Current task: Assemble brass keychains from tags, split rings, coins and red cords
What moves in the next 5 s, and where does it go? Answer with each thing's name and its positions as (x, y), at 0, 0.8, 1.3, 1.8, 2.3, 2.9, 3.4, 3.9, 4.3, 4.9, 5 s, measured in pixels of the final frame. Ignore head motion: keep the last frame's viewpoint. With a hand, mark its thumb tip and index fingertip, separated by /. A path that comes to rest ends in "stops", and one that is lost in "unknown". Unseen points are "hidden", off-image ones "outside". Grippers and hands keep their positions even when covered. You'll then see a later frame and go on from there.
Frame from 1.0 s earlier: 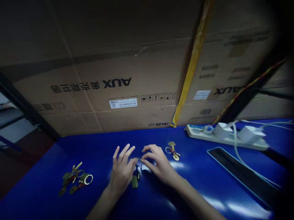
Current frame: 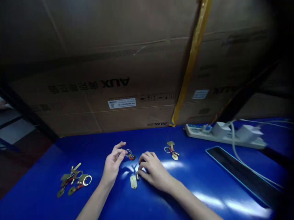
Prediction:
brass keychain with split ring and red cord: (130, 155) (137, 162) (135, 160) (129, 157) (137, 162) (138, 166) (122, 166) (77, 173) (85, 174) (83, 172) (83, 172)
brass keychain with coin and red cord: (171, 150) (171, 150) (171, 150) (171, 150) (171, 150) (171, 150) (171, 150) (172, 147) (151, 160) (152, 166) (148, 165)
flat rectangular brass tag: (134, 182) (134, 182) (134, 182) (134, 180) (138, 160) hidden hidden hidden hidden hidden hidden
left hand: (124, 151)/(128, 154) (132, 160)/(136, 159) (128, 156)/(131, 157) (124, 154)/(127, 154) (131, 160)/(135, 160) (139, 167)/(139, 166) (113, 153)/(116, 160) (85, 171)/(82, 169) (92, 169)/(93, 164) (144, 171)/(144, 173) (144, 171)/(144, 171)
right hand: (139, 170)/(140, 172) (141, 156)/(139, 158) (143, 155)/(140, 158) (137, 176)/(135, 178) (140, 156)/(139, 158) (140, 167)/(136, 168) (133, 180)/(130, 178) (167, 148)/(168, 141) (149, 156)/(148, 156) (159, 154)/(158, 155) (156, 156)/(155, 158)

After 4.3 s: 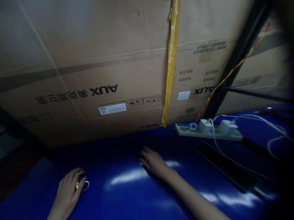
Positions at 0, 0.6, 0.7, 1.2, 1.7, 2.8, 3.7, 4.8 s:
brass keychain with coin and red cord: (143, 162) (145, 167) (141, 167) (138, 164) (134, 168) (135, 166) stops
left hand: (86, 179)/(87, 173) (138, 173)/(138, 175) (138, 174)/(137, 174) (131, 165)/(134, 169) (131, 163)/(132, 169) (126, 162)/(128, 162) (126, 163)/(129, 164) (130, 166)/(133, 166)
right hand: (142, 158)/(141, 158) (151, 155)/(151, 156) (148, 157)/(147, 159) (141, 164)/(136, 160) (134, 167)/(135, 172) (151, 159)/(148, 158) (147, 173)/(145, 174) (136, 162)/(135, 163)

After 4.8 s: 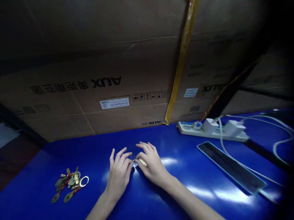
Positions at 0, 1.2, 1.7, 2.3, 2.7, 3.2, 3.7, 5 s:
brass keychain with coin and red cord: (137, 162) (137, 160) (128, 157) (132, 159) (134, 160) (132, 158) (134, 159) (136, 160)
left hand: (131, 163)/(134, 163) (130, 160)/(134, 160) (125, 154)/(128, 155) (127, 159)/(130, 158) (129, 162)/(133, 162) (127, 155)/(128, 159) (129, 160)/(132, 160) (129, 160)/(132, 161)
right hand: (138, 160)/(137, 160) (147, 157)/(144, 157) (139, 159)/(139, 161) (136, 156)/(136, 158) (135, 156)/(134, 158) (152, 158)/(150, 157) (141, 159)/(140, 160) (155, 165)/(154, 165)

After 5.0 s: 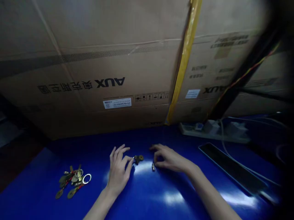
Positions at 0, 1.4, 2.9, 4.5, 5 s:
brass keychain with coin and red cord: (137, 159) (138, 163) (138, 165) (125, 163) (125, 165)
left hand: (131, 159)/(133, 160) (134, 162)/(138, 162) (133, 164)/(136, 162) (127, 150)/(130, 151) (128, 152)/(131, 153)
right hand: (156, 165)/(155, 165) (141, 161)/(141, 163) (138, 166)/(143, 176) unknown

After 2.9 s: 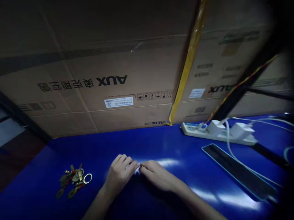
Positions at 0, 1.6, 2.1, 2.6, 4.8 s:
brass keychain with coin and red cord: (140, 166) (126, 163) (126, 165) (127, 165) (130, 167)
left hand: (134, 164)/(138, 162) (128, 150)/(132, 151) (130, 152)/(133, 153) (132, 154)/(134, 155) (132, 154)/(135, 156)

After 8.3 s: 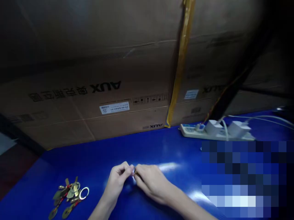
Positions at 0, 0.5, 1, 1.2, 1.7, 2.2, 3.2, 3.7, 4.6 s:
brass keychain with split ring and red cord: (73, 190) (73, 190) (73, 190) (73, 190) (73, 190) (73, 190) (75, 190) (99, 185) (132, 172)
brass keychain with coin and red cord: (135, 172) (135, 168) (130, 182) (128, 177) (126, 171) (84, 148) (83, 155) stops
left hand: (133, 165)/(131, 178) (133, 165)/(132, 175) (134, 171)/(132, 179) (131, 162)/(135, 166) (121, 155)/(124, 157) (90, 145)/(90, 142) (74, 188)/(80, 184) (97, 174)/(98, 182) (129, 165)/(129, 174)
right hand: (135, 176)/(136, 179) (136, 172)/(136, 177) (145, 158)/(146, 165) (145, 155)/(144, 164) (141, 169)/(136, 170) (138, 172)/(137, 178) (136, 175)/(137, 180) (134, 179)/(133, 184) (135, 170)/(133, 169)

